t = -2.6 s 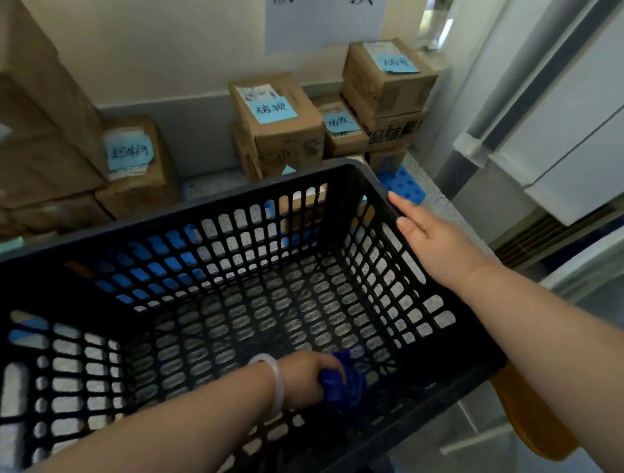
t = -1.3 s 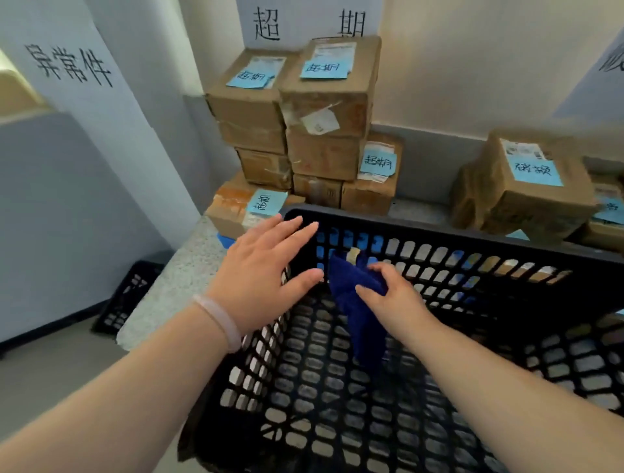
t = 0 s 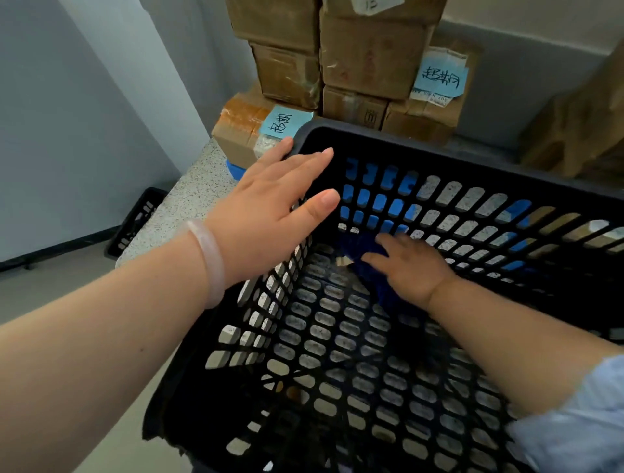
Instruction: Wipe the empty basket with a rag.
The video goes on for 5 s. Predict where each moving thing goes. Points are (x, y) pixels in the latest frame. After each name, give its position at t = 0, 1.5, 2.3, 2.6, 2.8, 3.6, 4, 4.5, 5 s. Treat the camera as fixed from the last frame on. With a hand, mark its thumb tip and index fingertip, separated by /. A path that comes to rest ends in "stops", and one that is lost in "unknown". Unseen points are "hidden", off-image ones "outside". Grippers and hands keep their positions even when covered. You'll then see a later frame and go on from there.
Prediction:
blue rag: (369, 265) (382, 406) (437, 303) (439, 437) (451, 449) outside (532, 342) outside outside
black plastic basket: (400, 332) (440, 356) (445, 363) (449, 368) (450, 368) (443, 367) (447, 368) (453, 378) (454, 374)
left hand: (335, 189)/(330, 143) (341, 203)/(332, 154) (343, 197)/(336, 149) (347, 193)/(339, 145) (346, 198)/(342, 148) (350, 193)/(336, 145) (348, 195)/(335, 148) (346, 198)/(339, 151) (287, 205)/(341, 141)
right hand: (376, 267)/(365, 242) (391, 453)/(364, 444) (466, 335)/(447, 299) outside outside/(451, 472) outside (578, 375)/(560, 346) outside (535, 464)/(486, 434)

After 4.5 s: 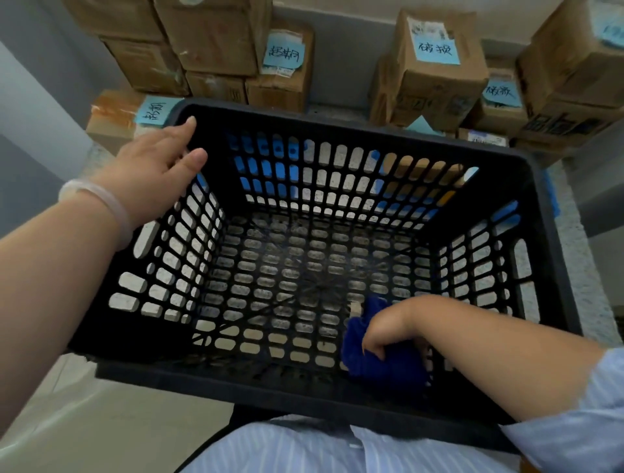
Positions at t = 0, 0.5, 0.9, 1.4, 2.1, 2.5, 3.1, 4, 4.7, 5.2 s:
blue rag: (380, 353) (375, 322) (359, 312) (335, 330) (189, 327) (184, 327) (221, 331) (270, 336) (301, 334) (316, 342)
black plastic basket: (324, 273) (323, 270) (325, 254) (331, 244) (307, 230) (299, 236) (313, 241) (329, 254) (346, 257) (335, 257)
left hand: (201, 151)/(192, 118) (157, 169)/(189, 109) (177, 159)/(181, 100) (168, 225)/(132, 180) (137, 222)/(108, 175) (145, 222)/(114, 174) (145, 220)/(109, 176) (152, 220)/(110, 178) (154, 221)/(101, 176) (153, 219)/(100, 176)
right hand: (385, 362)/(374, 352) (378, 306)/(354, 304) (352, 308)/(339, 297) (316, 340)/(296, 333) (186, 338)/(175, 324) (189, 322)/(172, 318) (240, 332)/(213, 326) (267, 342)/(256, 329) (285, 343)/(264, 329) (307, 337)/(292, 330)

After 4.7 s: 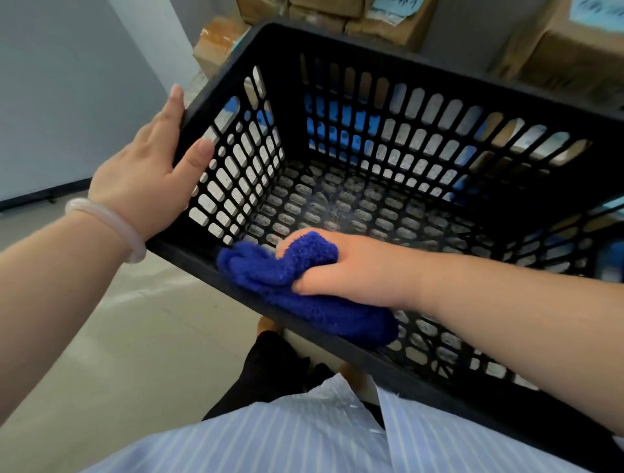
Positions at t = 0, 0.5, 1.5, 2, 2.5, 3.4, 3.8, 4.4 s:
blue rag: (304, 288) (329, 311) (376, 333) (438, 365) (421, 349) (560, 411) (470, 373) (483, 385)
black plastic basket: (385, 234) (373, 231) (375, 232) (371, 234) (376, 228) (388, 220) (411, 223) (388, 208)
left hand: (205, 136)/(175, 82) (206, 134)/(175, 82) (208, 133)/(184, 78) (217, 143)/(199, 118) (259, 162)/(249, 77) (538, 454)/(579, 436) (448, 383)/(484, 393) (430, 365)/(505, 417)
right hand: (286, 290)/(271, 269) (322, 302)/(311, 291) (376, 329)/(353, 312) (442, 364)/(401, 341) (413, 327)/(386, 298) outside outside outside

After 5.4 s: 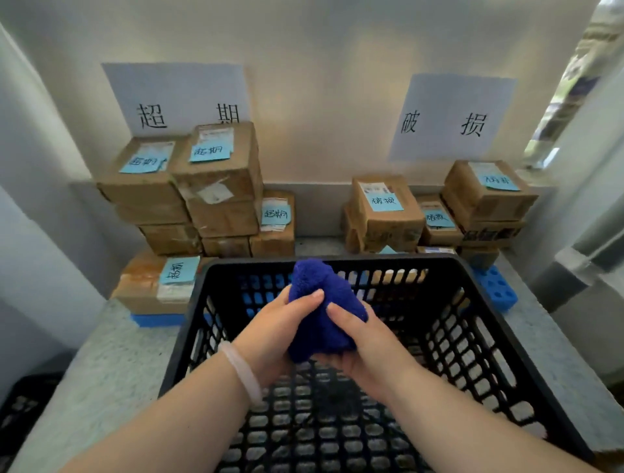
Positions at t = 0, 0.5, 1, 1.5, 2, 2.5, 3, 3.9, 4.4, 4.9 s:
blue rag: (320, 310) (285, 253) (230, 282) (368, 283) (410, 281) (256, 288) (250, 292) (479, 245) (450, 292) (498, 354)
black plastic basket: (346, 375) (325, 357) (317, 338) (336, 350) (338, 345) (333, 328) (325, 342) (346, 363) (342, 356) (347, 393)
left hand: (326, 294)/(329, 284) (204, 282)/(186, 255) (204, 301)/(179, 269) (208, 299)/(185, 269) (221, 297)/(195, 267) (218, 301)/(194, 268) (216, 302)/(195, 274) (231, 305)/(207, 280) (230, 308)/(209, 287) (243, 313)/(218, 280)
right hand: (321, 303)/(321, 290) (279, 247)/(295, 219) (239, 273)/(219, 248) (376, 266)/(369, 245) (411, 270)/(416, 249) (244, 271)/(253, 257) (250, 273)/(249, 252) (519, 231)/(536, 197) (454, 285)/(464, 251) (509, 352)/(509, 309)

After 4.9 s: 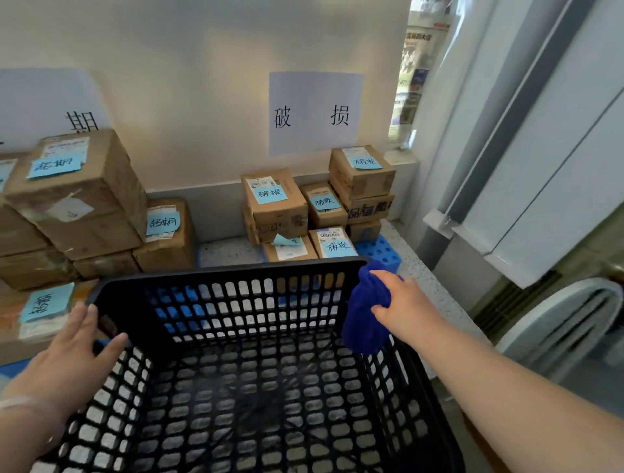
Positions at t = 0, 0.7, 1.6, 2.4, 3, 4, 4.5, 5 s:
blue rag: (367, 308) (333, 277) (353, 322) (367, 330) (339, 396) (256, 443) (230, 453) outside
black plastic basket: (249, 380) (239, 369) (232, 370) (227, 367) (218, 380) (182, 418) (181, 423) (160, 442)
left hand: (121, 330)/(88, 302) (98, 356)/(54, 315) (87, 355)/(50, 318) (80, 354)/(50, 320) (75, 357)/(60, 331) (10, 446)/(22, 399) (19, 449)/(24, 400) outside/(12, 437)
right hand: (373, 304)/(371, 268) (337, 268)/(334, 239) (356, 305)/(349, 283) (379, 339)/(363, 313) (332, 444)/(325, 388) (299, 469)/(285, 441) outside/(228, 439) outside

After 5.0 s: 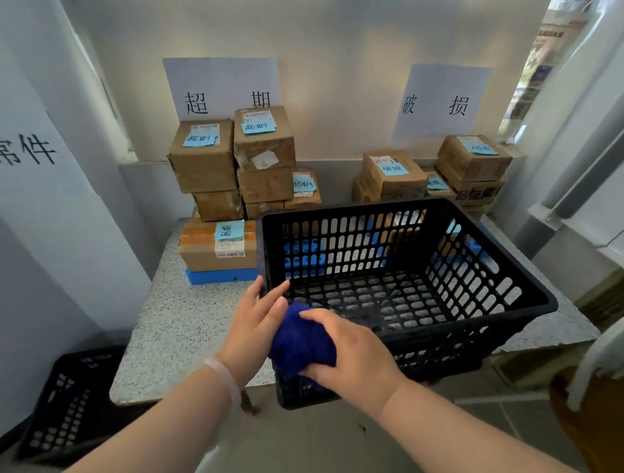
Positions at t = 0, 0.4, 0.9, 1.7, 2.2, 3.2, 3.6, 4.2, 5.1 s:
blue rag: (300, 339) (285, 316) (274, 324) (273, 240) (278, 283) (276, 231) (292, 228) (482, 235) (564, 258)
black plastic basket: (385, 293) (390, 289) (387, 285) (374, 281) (382, 287) (382, 295) (373, 278) stops
left hand: (286, 291)/(289, 276) (259, 306)/(265, 291) (263, 299)/(270, 290) (276, 234)/(272, 218) (276, 288)/(278, 272) (271, 215)/(272, 208) (290, 209)/(287, 195) (476, 224)/(479, 195) (570, 234)/(549, 213)
right hand: (296, 363)/(298, 308) (315, 304)/(322, 273) (331, 316)/(320, 309) (320, 344)/(343, 352) (323, 354)/(343, 345) (320, 344)/(350, 352) (333, 289)/(330, 263) (482, 219)/(494, 219) (552, 233)/(554, 227)

